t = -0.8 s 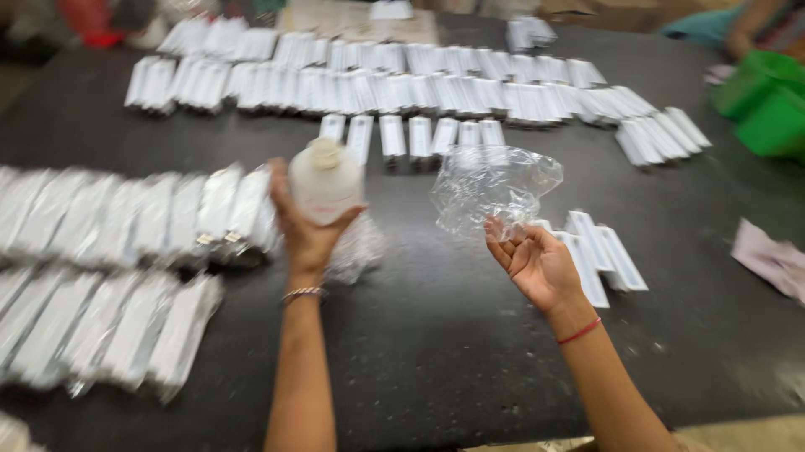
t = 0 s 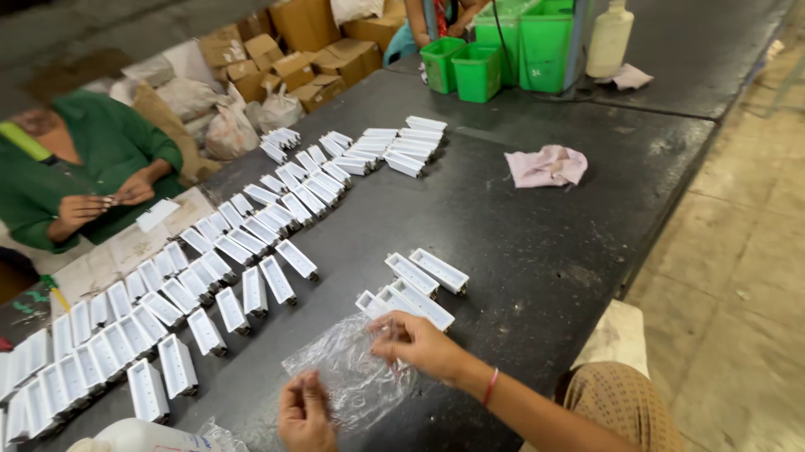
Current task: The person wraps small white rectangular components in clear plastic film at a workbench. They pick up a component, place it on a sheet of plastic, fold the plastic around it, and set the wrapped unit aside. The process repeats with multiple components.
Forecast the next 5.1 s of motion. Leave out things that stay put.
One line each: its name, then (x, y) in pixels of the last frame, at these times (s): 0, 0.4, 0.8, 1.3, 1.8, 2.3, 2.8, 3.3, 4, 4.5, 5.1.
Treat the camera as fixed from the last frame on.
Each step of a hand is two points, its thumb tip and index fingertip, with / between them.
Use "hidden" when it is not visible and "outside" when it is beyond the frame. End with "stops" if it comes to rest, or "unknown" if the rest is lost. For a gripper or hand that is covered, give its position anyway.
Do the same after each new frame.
clear plastic film bag: (350, 372) (355, 370) (273, 363) (350, 377) (364, 389) (327, 385) (350, 361) (398, 382) (353, 418) (327, 423) (304, 425)
white rectangular component: (376, 309) (376, 309) (376, 309) (376, 309) (376, 309) (376, 309) (376, 309) (376, 309) (376, 309) (376, 309) (390, 333)
left hand: (305, 371)/(311, 371) (299, 389)/(315, 384) (280, 400)/(271, 415) (394, 399)/(376, 386) (372, 386)/(366, 380) (374, 380)/(366, 374) (408, 388)/(400, 378) (365, 378)/(359, 374) (297, 409)/(295, 417) (339, 396)/(313, 387) (354, 402)/(347, 366)
right hand: (377, 343)/(374, 326) (407, 301)/(405, 314) (403, 308)/(399, 308) (381, 395)/(370, 371) (385, 376)/(384, 361) (386, 379)/(373, 360) (384, 400)/(352, 366) (375, 418)/(357, 343) outside/(358, 428) (397, 432)/(374, 415) (410, 357)/(412, 347)

